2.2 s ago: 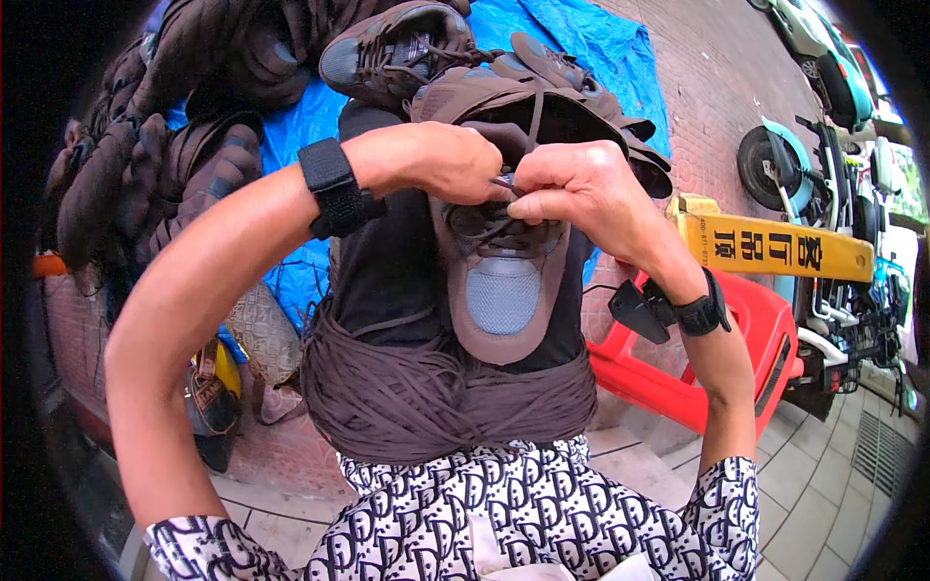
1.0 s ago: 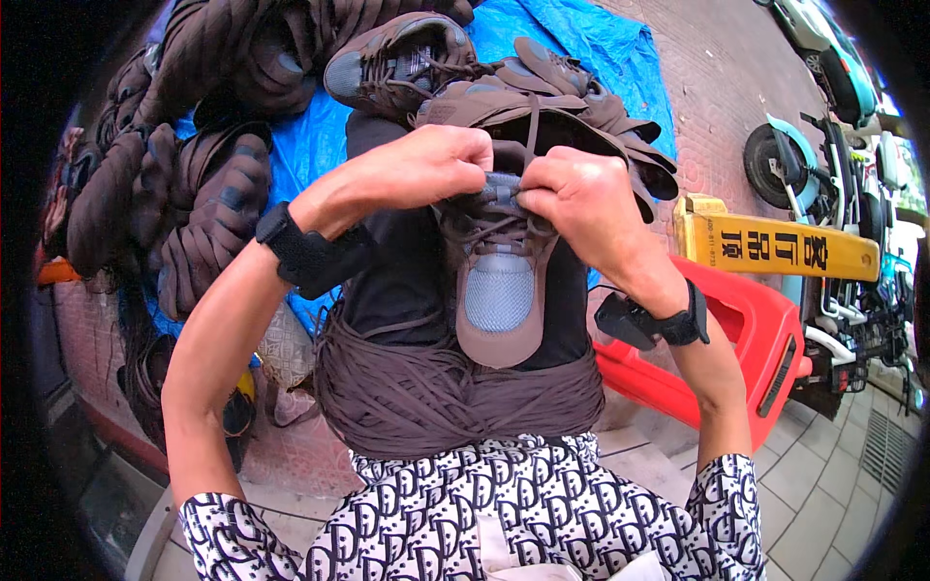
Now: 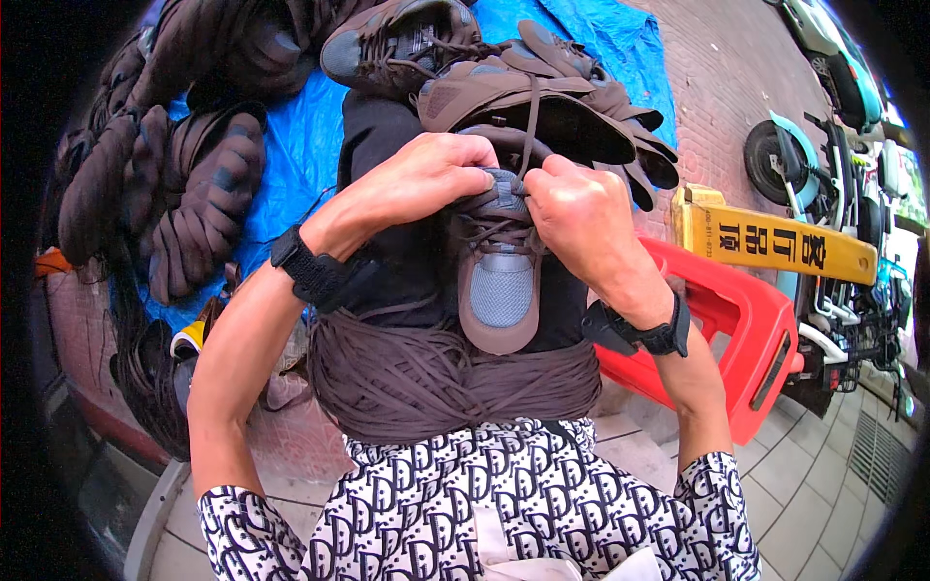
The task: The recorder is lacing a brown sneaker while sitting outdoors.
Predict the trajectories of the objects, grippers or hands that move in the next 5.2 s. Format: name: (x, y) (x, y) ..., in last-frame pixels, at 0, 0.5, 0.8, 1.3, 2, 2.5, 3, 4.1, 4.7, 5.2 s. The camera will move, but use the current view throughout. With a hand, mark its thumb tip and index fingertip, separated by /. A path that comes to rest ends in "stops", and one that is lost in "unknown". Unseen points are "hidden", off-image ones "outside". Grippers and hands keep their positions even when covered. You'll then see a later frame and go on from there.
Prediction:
brown sneaker upper with grey-blue mesh toe: (500, 250) (499, 251) (497, 251) (502, 252) (491, 248) (482, 255) (485, 256) (503, 231) stops
brown shoelace: (498, 228) (497, 230) (493, 230) (497, 230) (493, 219) (486, 230) (495, 228) (500, 191) stops
left hand: (487, 183)/(481, 180) (480, 194)/(483, 183) (482, 190)/(486, 181) (485, 200)/(497, 169) (462, 189)/(466, 179) (459, 197)/(466, 182) (467, 200)/(473, 185) (150, 165)/(164, 131) (182, 158)/(191, 141) (183, 117)/(195, 93)
right hand: (533, 191)/(541, 190) (516, 195)/(527, 192) (515, 192)/(521, 192) (517, 183)/(515, 185) (508, 172)/(506, 146) (499, 184)/(492, 166) (501, 190)/(487, 174) (550, 158)/(559, 148) (628, 164)/(628, 150) (572, 171)/(562, 152)

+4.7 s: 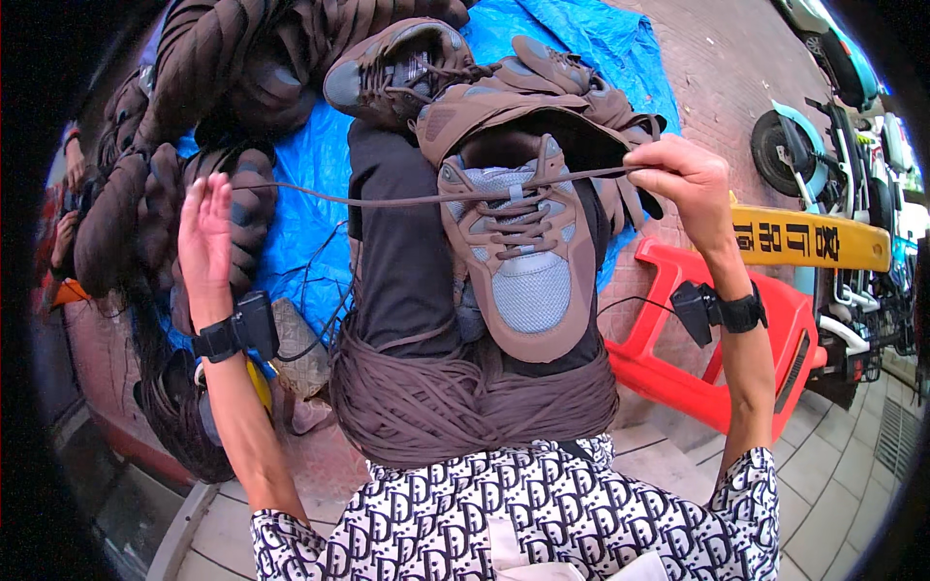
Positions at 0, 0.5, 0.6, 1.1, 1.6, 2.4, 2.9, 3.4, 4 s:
brown sneaker upper with grey-blue mesh toe: (519, 247) (519, 249) (513, 253) (517, 239) (509, 246) (514, 243) (516, 247) (515, 251) (491, 256)
brown shoelace: (511, 212) (512, 216) (505, 221) (508, 204) (500, 208) (506, 207) (511, 220) (510, 227) (485, 229)
left hand: (198, 192)/(206, 175) (196, 154)/(206, 131) (187, 167)/(195, 143) (198, 222)/(200, 206) (212, 258)/(212, 243) (188, 175)/(194, 162) (448, 186)/(450, 179) (450, 195)/(452, 186) (449, 194)/(437, 182)
right hand: (632, 174)/(630, 160) (576, 187)/(565, 169) (559, 201)/(544, 187) (522, 145)/(523, 144) (728, 128)/(712, 110) (762, 140)/(755, 121) (503, 193)/(497, 182) (501, 199)/(494, 190) (549, 166)/(542, 162)

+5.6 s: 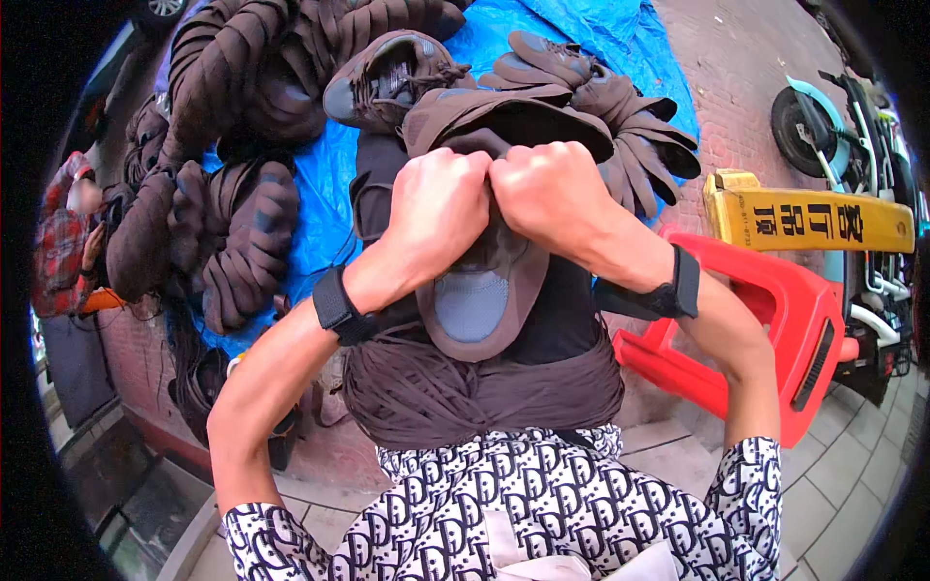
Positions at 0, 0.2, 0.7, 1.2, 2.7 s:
brown sneaker upper with grey-blue mesh toe: (481, 266) (483, 265) (479, 258) (457, 258) (473, 239)
brown shoelace: (477, 253) (476, 248) (473, 243) (441, 223) (366, 104)
left hand: (479, 181)/(476, 183) (480, 181)/(479, 171) (481, 195)/(479, 190) (377, 206)/(384, 194) (497, 157)/(496, 99)
right hand: (503, 190)/(513, 187) (498, 192)/(511, 186) (515, 193)/(517, 175) (482, 183)/(473, 158) unknown

